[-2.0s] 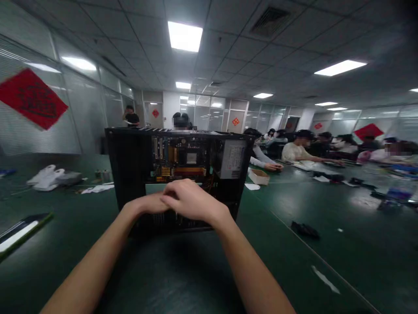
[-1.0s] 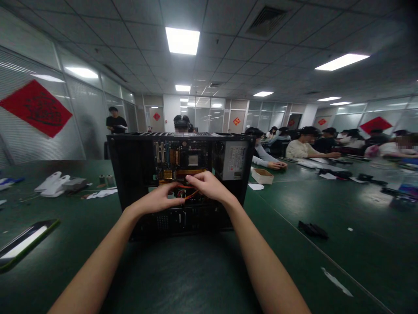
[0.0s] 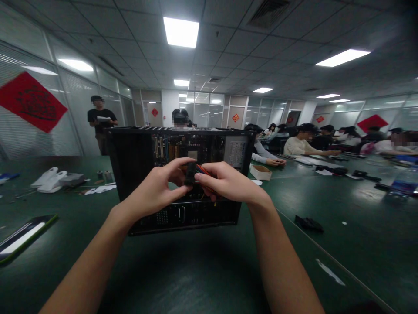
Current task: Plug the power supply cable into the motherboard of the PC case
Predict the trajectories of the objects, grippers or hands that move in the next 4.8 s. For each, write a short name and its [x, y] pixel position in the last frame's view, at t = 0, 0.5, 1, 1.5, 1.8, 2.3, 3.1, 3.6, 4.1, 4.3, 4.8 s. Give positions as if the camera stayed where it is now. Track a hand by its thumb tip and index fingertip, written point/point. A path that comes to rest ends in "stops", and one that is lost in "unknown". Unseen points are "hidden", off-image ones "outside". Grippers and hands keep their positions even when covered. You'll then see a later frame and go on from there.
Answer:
multicolored power supply cable with black connector: [195, 176] [193, 174] [189, 176] [199, 173] [195, 175] [194, 175] [191, 184] [192, 187] stops
left hand: [191, 188]/[195, 162] [190, 186]/[191, 157] [184, 187]/[191, 163] [187, 176]/[192, 158] [184, 174]/[187, 161] [181, 173]/[183, 167] [178, 177]/[178, 175] [186, 180]/[188, 180] stops
right hand: [194, 177]/[202, 187] [189, 174]/[196, 185] [184, 186]/[185, 187] [191, 172]/[195, 178] [192, 163]/[196, 178] [199, 158]/[193, 166] [204, 180]/[199, 178] [201, 184]/[199, 183] [200, 187]/[200, 186] stops

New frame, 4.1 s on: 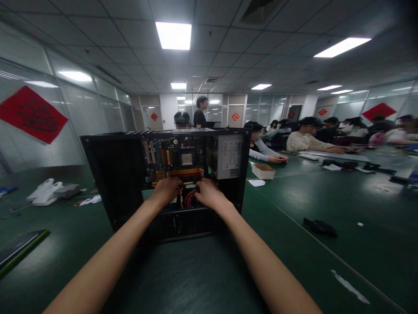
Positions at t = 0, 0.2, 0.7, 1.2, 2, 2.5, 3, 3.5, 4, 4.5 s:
right hand: [196, 193]/[197, 192] [196, 193]/[197, 192] [197, 195]/[197, 193] [198, 195]/[196, 192] [192, 188]/[189, 187] [192, 188]/[190, 187] [191, 186]/[189, 185] [196, 186]/[192, 185] [196, 185]/[194, 187] unknown

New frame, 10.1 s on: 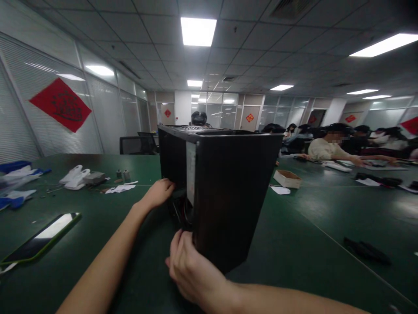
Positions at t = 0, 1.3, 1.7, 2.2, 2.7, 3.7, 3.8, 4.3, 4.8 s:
black PC case: [210, 196] [206, 182] stops
multicolored power supply cable with black connector: hidden [221, 194] [210, 191] [207, 191] [220, 181] [212, 187] [212, 187] [215, 180] [209, 191]
right hand: [162, 267]/[171, 239] [237, 211]/[246, 212] [203, 199]/[211, 200] [209, 179]/[206, 190] [229, 151]/[216, 172] [214, 166]/[218, 189] [215, 165]/[217, 187] [229, 165]/[217, 155] [221, 182]/[217, 180]

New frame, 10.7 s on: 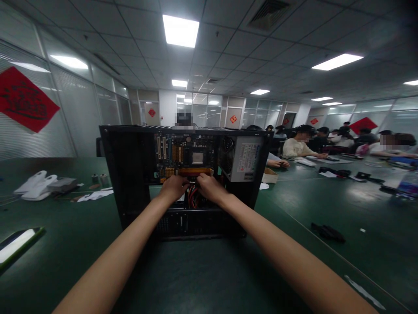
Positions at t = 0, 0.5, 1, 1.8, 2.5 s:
left hand: [188, 185]/[189, 184] [192, 184]/[192, 184] [191, 183]/[192, 184] [190, 183]/[192, 184] [190, 188]/[187, 193]
right hand: [200, 186]/[197, 184] [201, 184]/[199, 183] [205, 187]/[200, 185] [206, 186]/[201, 185] [210, 188]/[211, 191]

